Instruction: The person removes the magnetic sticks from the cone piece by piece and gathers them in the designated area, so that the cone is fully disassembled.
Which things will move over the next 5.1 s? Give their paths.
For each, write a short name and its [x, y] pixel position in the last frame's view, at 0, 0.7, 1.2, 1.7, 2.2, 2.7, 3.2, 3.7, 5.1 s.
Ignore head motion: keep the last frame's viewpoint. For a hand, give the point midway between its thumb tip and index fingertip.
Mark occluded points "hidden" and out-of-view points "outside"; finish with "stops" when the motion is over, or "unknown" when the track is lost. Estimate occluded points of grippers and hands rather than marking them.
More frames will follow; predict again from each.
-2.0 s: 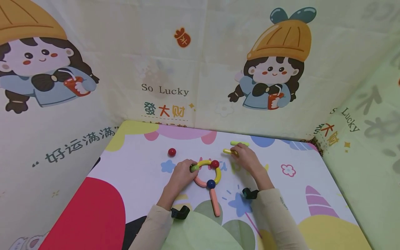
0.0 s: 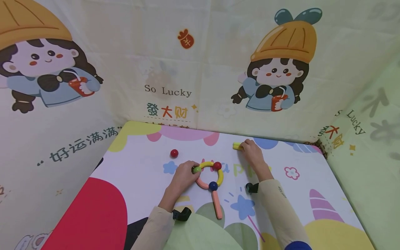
straight pink magnetic stick: [217, 205] [217, 205] [217, 205] [217, 205] [217, 205] [218, 205] [223, 201] [225, 195] [223, 178]
curved yellow magnetic stick: [221, 177] [221, 177] [221, 177] [221, 177] [221, 177] [221, 177] [219, 173] [217, 171] [205, 169]
curved yellow magnetic stick: [206, 164] [206, 164] [206, 164] [206, 164] [206, 164] [206, 164] [201, 165] [198, 165] [189, 174]
red magnetic ball: [217, 166] [217, 166] [217, 166] [217, 166] [217, 166] [217, 166] [212, 164] [208, 162] [193, 168]
blue magnetic ball: [213, 186] [213, 186] [213, 186] [213, 186] [213, 186] [213, 186] [214, 184] [215, 182] [213, 177]
green magnetic ball: [197, 169] [197, 169] [197, 169] [197, 169] [197, 169] [197, 170] [194, 173] [193, 175] [197, 190]
left hand: [199, 171] [199, 171] [199, 170] [199, 170] [199, 171] [198, 172] [196, 175] [196, 177] [198, 193]
right hand: [242, 149] [244, 145] [239, 152] [227, 165] [219, 185] [215, 202] [218, 198] [219, 192] [219, 180]

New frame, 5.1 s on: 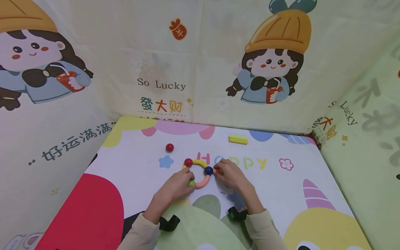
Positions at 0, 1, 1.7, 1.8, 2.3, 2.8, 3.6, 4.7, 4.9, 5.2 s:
straight pink magnetic stick: [218, 172] [217, 171] [217, 170] [217, 170] [217, 170] [219, 171] [222, 172] [232, 150] [232, 149] [233, 147]
left hand: [194, 187] [206, 173] stops
right hand: [214, 174] [213, 173] [213, 173] [213, 173] [213, 174] [215, 173] [222, 175] [233, 152] [233, 151] [235, 148]

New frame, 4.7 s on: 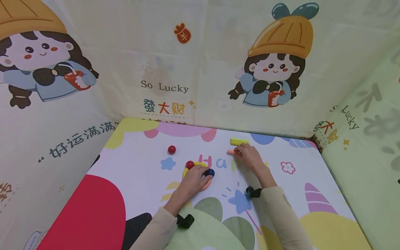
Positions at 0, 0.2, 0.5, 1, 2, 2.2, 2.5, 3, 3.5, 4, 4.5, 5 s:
curved yellow magnetic stick: [201, 164] [201, 164] [201, 164] [201, 164] [201, 164] [201, 164] [205, 164] [210, 167] [210, 166] stops
curved yellow magnetic stick: [184, 172] [184, 172] [184, 172] [184, 172] [184, 172] [185, 172] [187, 170] [191, 167] stops
red magnetic ball: [190, 165] [190, 165] [190, 165] [190, 165] [190, 165] [190, 165] [194, 162] [201, 162] stops
blue magnetic ball: [211, 172] [210, 173] [210, 172] [210, 172] [210, 172] [210, 172] [213, 175] [214, 180] [214, 180] [213, 180] [213, 182] [212, 185]
left hand: [210, 175] [210, 174] [210, 174] [210, 175] [211, 175] [212, 175] [214, 177] [214, 182] [216, 182] [216, 181] [215, 183] [213, 188]
right hand: [235, 155] [235, 153] [237, 150] [238, 148] [226, 155] [221, 158] [218, 161] [212, 167] stops

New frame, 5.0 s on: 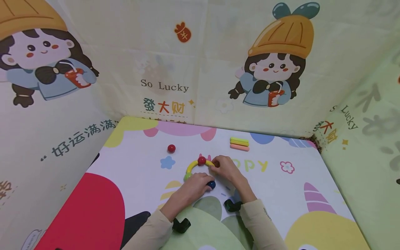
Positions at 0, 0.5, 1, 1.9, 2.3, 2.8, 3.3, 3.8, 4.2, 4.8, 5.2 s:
curved yellow magnetic stick: [211, 163] [212, 164] [214, 163] [216, 161] [216, 161] [216, 161] [215, 160] [215, 160] [217, 160] [222, 162] [231, 157]
curved yellow magnetic stick: [191, 165] [192, 164] [194, 161] [196, 161] [196, 160] [200, 160] hidden hidden hidden hidden hidden
blue magnetic ball: [211, 184] [204, 191] [193, 194] [186, 194] stops
green magnetic ball: [188, 177] [186, 175] [187, 171] [189, 169] hidden hidden hidden hidden hidden hidden hidden
curved pink magnetic stick: hidden hidden [183, 177] [183, 175] [182, 180] [180, 186] stops
left hand: [213, 187] [205, 193] [193, 194] [187, 196] [197, 180] [203, 163] [208, 161] stops
right hand: [210, 167] [212, 167] [214, 165] [216, 163] [216, 163] [215, 162] [213, 162] [213, 162] [215, 162] [222, 164] [232, 160]

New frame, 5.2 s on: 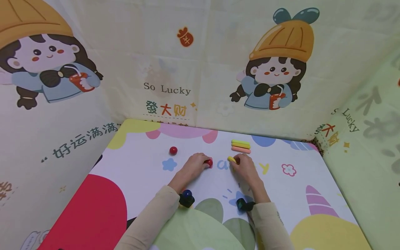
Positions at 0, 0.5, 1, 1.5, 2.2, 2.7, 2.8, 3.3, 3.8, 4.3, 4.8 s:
curved yellow magnetic stick: [233, 160] [243, 158] [248, 157] [249, 158] stops
left hand: [210, 163] [210, 164] [210, 164] [210, 163] [202, 163] [197, 167] stops
right hand: [233, 162] [243, 161] [250, 159] [251, 158] [236, 157] [223, 160] [221, 161] [209, 164] stops

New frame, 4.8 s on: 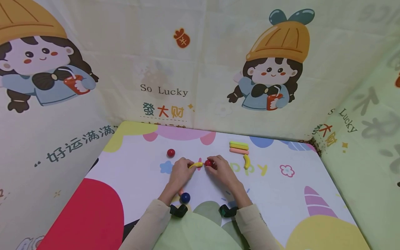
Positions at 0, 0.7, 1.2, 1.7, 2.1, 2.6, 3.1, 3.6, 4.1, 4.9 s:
red magnetic ball: [209, 163] [221, 155] [238, 150] [251, 148] [255, 149] stops
right hand: [206, 165] [219, 157] [237, 150] [251, 149] [254, 149] [255, 150] [255, 151] [255, 151] [256, 151] [256, 148]

